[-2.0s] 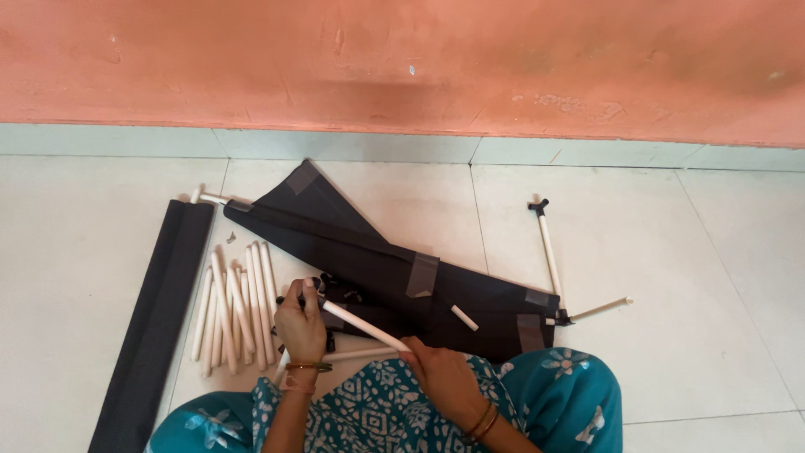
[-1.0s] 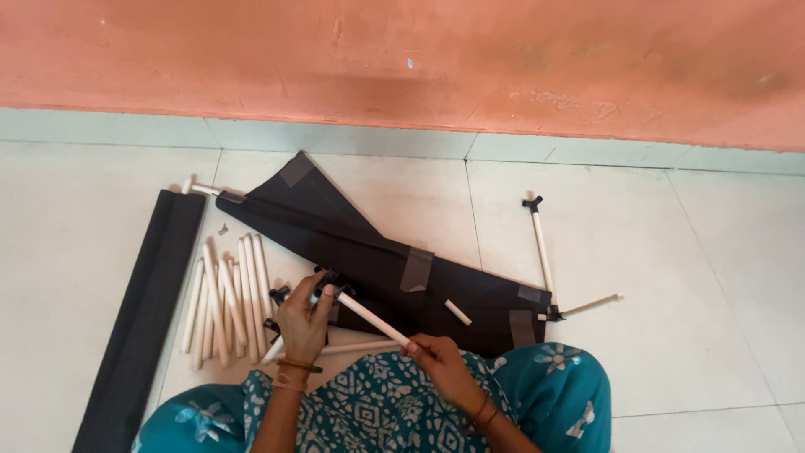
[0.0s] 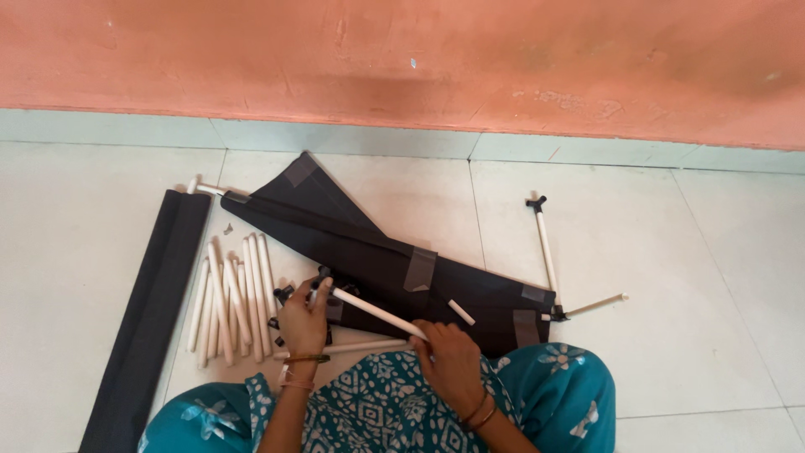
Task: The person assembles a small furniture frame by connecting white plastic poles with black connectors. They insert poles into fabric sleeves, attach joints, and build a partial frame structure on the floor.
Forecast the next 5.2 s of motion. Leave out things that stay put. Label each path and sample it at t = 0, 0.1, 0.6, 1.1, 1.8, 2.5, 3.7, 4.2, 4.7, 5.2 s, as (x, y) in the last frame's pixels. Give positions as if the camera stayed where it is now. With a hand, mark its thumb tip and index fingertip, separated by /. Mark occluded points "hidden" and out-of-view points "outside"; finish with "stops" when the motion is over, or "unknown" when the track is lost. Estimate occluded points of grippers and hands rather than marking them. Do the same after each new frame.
white plastic pole: (381, 315) (380, 311) (371, 315) (358, 318) (389, 304) (358, 330) (378, 322) (373, 305) (319, 293) (297, 278)
black plastic connector: (321, 279) (316, 276) (312, 274) (295, 275) (281, 291) (310, 285) (325, 292) (287, 286) hidden hidden
white plastic pole: (283, 357) (283, 359) (271, 337) (273, 341) (292, 351) (361, 343) (351, 361) (345, 353) (361, 369) (354, 355)
left hand: (329, 279)/(318, 278) (322, 275)/(312, 272) (314, 272)/(308, 263) (297, 270)/(297, 265) (275, 268)/(298, 271) (309, 278)/(317, 282) (334, 285)/(332, 285) (304, 279)/(298, 274) (260, 305)/(259, 296) (298, 284)/(283, 264)
right hand: (412, 335)/(415, 322) (418, 333)/(421, 323) (418, 336)/(410, 357) (399, 340)/(393, 347) (436, 329)/(437, 318) (389, 337)/(379, 329) (392, 337)/(409, 347) (385, 323)/(383, 310) (327, 300)/(323, 289) (303, 307)/(304, 276)

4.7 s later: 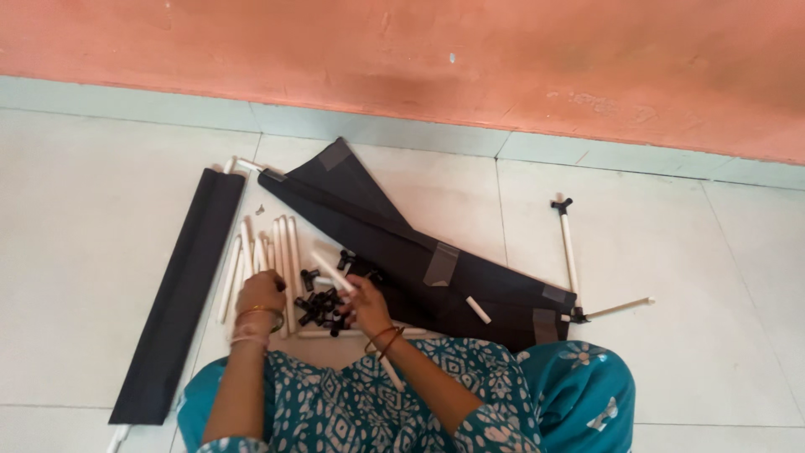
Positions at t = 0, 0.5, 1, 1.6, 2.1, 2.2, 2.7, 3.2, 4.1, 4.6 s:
white plastic pole: (343, 282) (326, 265) (252, 261) hidden hidden hidden hidden hidden hidden hidden
white plastic pole: (381, 359) (375, 345) (368, 331) (366, 306) (363, 302) (376, 296) (342, 267) (251, 268) hidden hidden
white plastic pole: (352, 333) (352, 333) (352, 333) (352, 333) (352, 333) (367, 315) (348, 257) (260, 256) hidden hidden
black fabric shelf with poles: (358, 226) (358, 226) (358, 226) (358, 226) (358, 226) (358, 226) (358, 226) (358, 226) (344, 189) (284, 226)
left hand: (287, 289)/(287, 280) (326, 271)/(311, 251) (286, 278)/(264, 250) (308, 290)/(299, 279) (300, 282)/(294, 278) (290, 275)/(289, 275) (361, 286)/(362, 284) (272, 287)/(245, 259) (336, 256)/(325, 245) (326, 255)/(324, 242)
right hand: (351, 289)/(348, 278) (330, 294)/(333, 263) (373, 323)/(370, 308) (395, 338)/(401, 334) (402, 325)/(406, 317) (417, 318)/(421, 315) (371, 313)/(371, 295) (421, 312)/(423, 290) (450, 299)/(453, 290) (374, 340)/(374, 328)

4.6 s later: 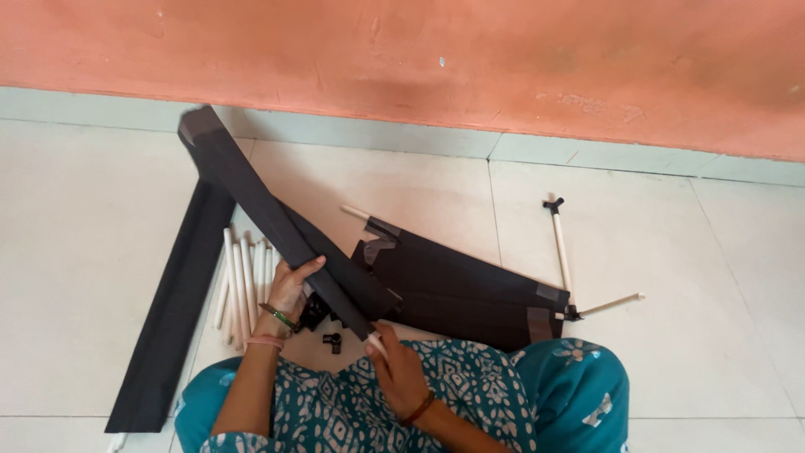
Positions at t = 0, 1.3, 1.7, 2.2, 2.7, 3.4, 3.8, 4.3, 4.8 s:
black fabric shelf with poles: (279, 229) (307, 247) (248, 237) (180, 257) (185, 276) stops
black fabric shelf with poles: (447, 287) (447, 287) (447, 287) (447, 287) (447, 287) (447, 287) (447, 287) (465, 273) (474, 258)
white plastic pole: (561, 253) (561, 253) (561, 253) (561, 253) (561, 253) (561, 253) (561, 253) (558, 224) (582, 165)
white plastic pole: (611, 305) (611, 305) (611, 305) (611, 305) (611, 305) (611, 305) (611, 305) (600, 278) (613, 275)
black plastic connector: (553, 205) (553, 205) (553, 205) (553, 205) (553, 205) (553, 205) (553, 205) (549, 165) (589, 90)
black plastic connector: (571, 315) (571, 315) (571, 315) (571, 315) (571, 315) hidden hidden (567, 280) (573, 234)
left hand: (322, 257)/(320, 245) (333, 272)/(292, 235) (273, 255)/(234, 226) (157, 308)/(153, 252) (229, 281)/(210, 247) (362, 321)/(361, 290) (361, 319)/(359, 288) (360, 319)/(360, 288) (366, 313)/(360, 272)
right hand: (371, 341)/(370, 328) (344, 343)/(348, 317) (412, 335)/(401, 315) (488, 303)/(487, 292) (482, 315)/(479, 299) (587, 271)/(628, 259) (637, 301)/(670, 309) (600, 275)/(601, 268) (617, 275)/(622, 283)

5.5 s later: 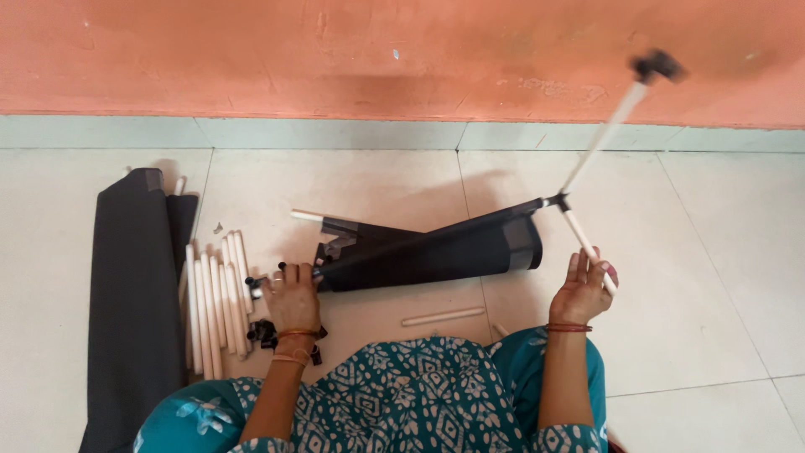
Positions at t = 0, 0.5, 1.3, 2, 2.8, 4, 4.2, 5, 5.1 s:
black fabric shelf with poles: (421, 253) (361, 279) (321, 293) (301, 295) (304, 294) (301, 304) (301, 305) (318, 320) (318, 321)
white plastic pole: (602, 137) (452, 175) (417, 162) (421, 194) (436, 210) (447, 211) (439, 207) (468, 323) (466, 325)
white plastic pole: (590, 252) (490, 261) (454, 282) (446, 295) (452, 319) (466, 355) (458, 332) (438, 439) (437, 431)
black plastic connector: (654, 67) (450, 104) (394, 83) (402, 132) (426, 152) (442, 137) (429, 129) (489, 242) (485, 242)
black plastic connector: (560, 201) (454, 240) (430, 234) (427, 245) (436, 261) hidden hidden hidden hidden
left hand: (311, 281)/(302, 273) (286, 269)/(249, 252) (416, 270)/(396, 242) (433, 239)/(418, 237) (441, 247)/(430, 245) (455, 257)/(456, 258) (446, 270)/(436, 273) (459, 384)/(453, 381) (457, 381)/(450, 381)
right hand: (604, 264)/(600, 265) (493, 260)/(500, 259) (453, 289)/(456, 289) (448, 293)/(437, 311) (447, 298)/(432, 306) (452, 285)/(448, 297) (449, 284)/(432, 301) (477, 224)/(472, 228) (474, 222)/(466, 236)

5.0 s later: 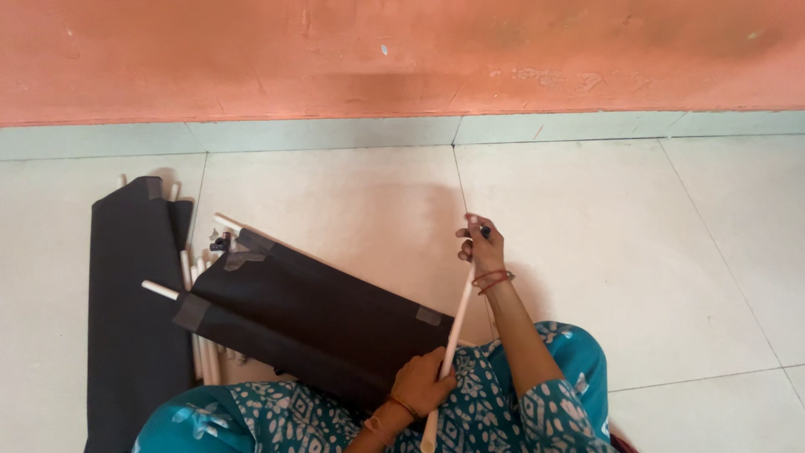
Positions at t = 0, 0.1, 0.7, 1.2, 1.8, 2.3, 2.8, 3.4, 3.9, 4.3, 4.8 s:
black fabric shelf with poles: (314, 317) (314, 318) (304, 319) (276, 304) (265, 302) (284, 303) (289, 299) (281, 299) (277, 301) (286, 297) (204, 325)
white plastic pole: (460, 315) (458, 316) (459, 304) (451, 291) (444, 280) (422, 208) (442, 201) (428, 206) (423, 210) (426, 215) (431, 207)
white plastic pole: (430, 430) (429, 423) (466, 387) (465, 371) (445, 393) (425, 355) (461, 339) (453, 332) (458, 340) (453, 353) (411, 413)
black plastic connector: (483, 233) (479, 233) (475, 224) (473, 208) (466, 195) (415, 126) (438, 124) (417, 132) (410, 130) (396, 137) (339, 131)
black plastic connector: hidden hidden hidden hidden hidden (425, 294) (443, 269) (431, 267) hidden hidden hidden
left hand: (456, 377)/(450, 374) (454, 374)/(447, 374) (459, 361)/(447, 360) (451, 342)/(437, 341) (438, 343)/(428, 339) (430, 269)/(424, 266) (411, 286)/(416, 264) (440, 276)/(426, 256) (443, 263)/(424, 275) (452, 262)/(445, 269) (380, 242)/(371, 253)
right hand: (472, 216)/(468, 221) (468, 215)/(462, 229) (463, 208)/(458, 231) (463, 192)/(453, 214) (457, 176)/(450, 197) (435, 244)/(426, 238) (441, 274)/(438, 264) (442, 277)/(428, 283) (447, 309)/(443, 328) (447, 311)/(438, 335) (457, 315)/(447, 336)

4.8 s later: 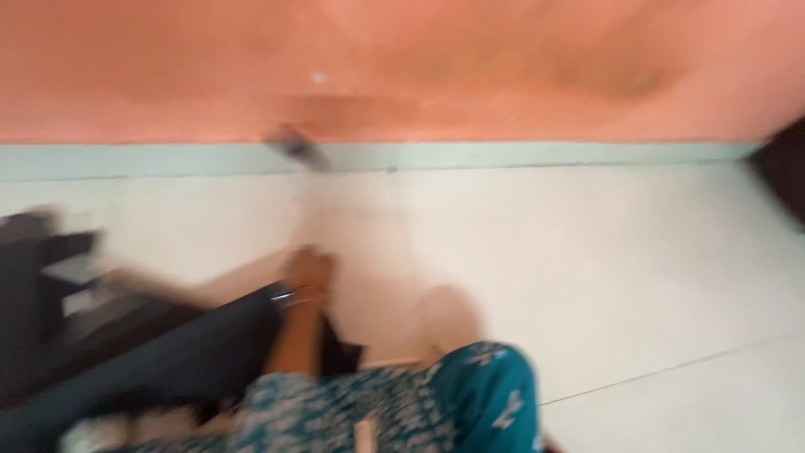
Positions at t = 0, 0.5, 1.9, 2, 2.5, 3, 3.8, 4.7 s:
black fabric shelf with poles: (157, 355) (208, 293) (202, 290) (199, 289) (199, 283) (186, 285) (226, 274) (218, 279)
white plastic pole: (394, 218) (399, 211) (416, 286) (416, 287) (413, 299) (403, 293) (420, 290) (384, 285)
white plastic pole: (365, 434) (377, 312) (406, 276) stops
black plastic connector: (296, 146) (417, 157) (461, 218) (459, 222) (451, 231) (443, 240) (480, 229) hidden
black plastic connector: hidden hidden hidden hidden (327, 361) (341, 356) (364, 350) (342, 342)
left hand: (344, 255)/(336, 267) (396, 247)/(378, 246) (401, 310)/(390, 318) (399, 311)/(389, 323) (395, 322)/(377, 333) (386, 323)/(373, 341) (375, 348)/(364, 333) (400, 253)/(401, 251)
right hand: (423, 325)/(413, 347) (374, 326)/(378, 310) (459, 193)/(452, 221) (457, 195)/(456, 224) (442, 239)/(465, 264) (435, 217)/(443, 240) (485, 205)/(474, 224) (401, 225)/(400, 232)

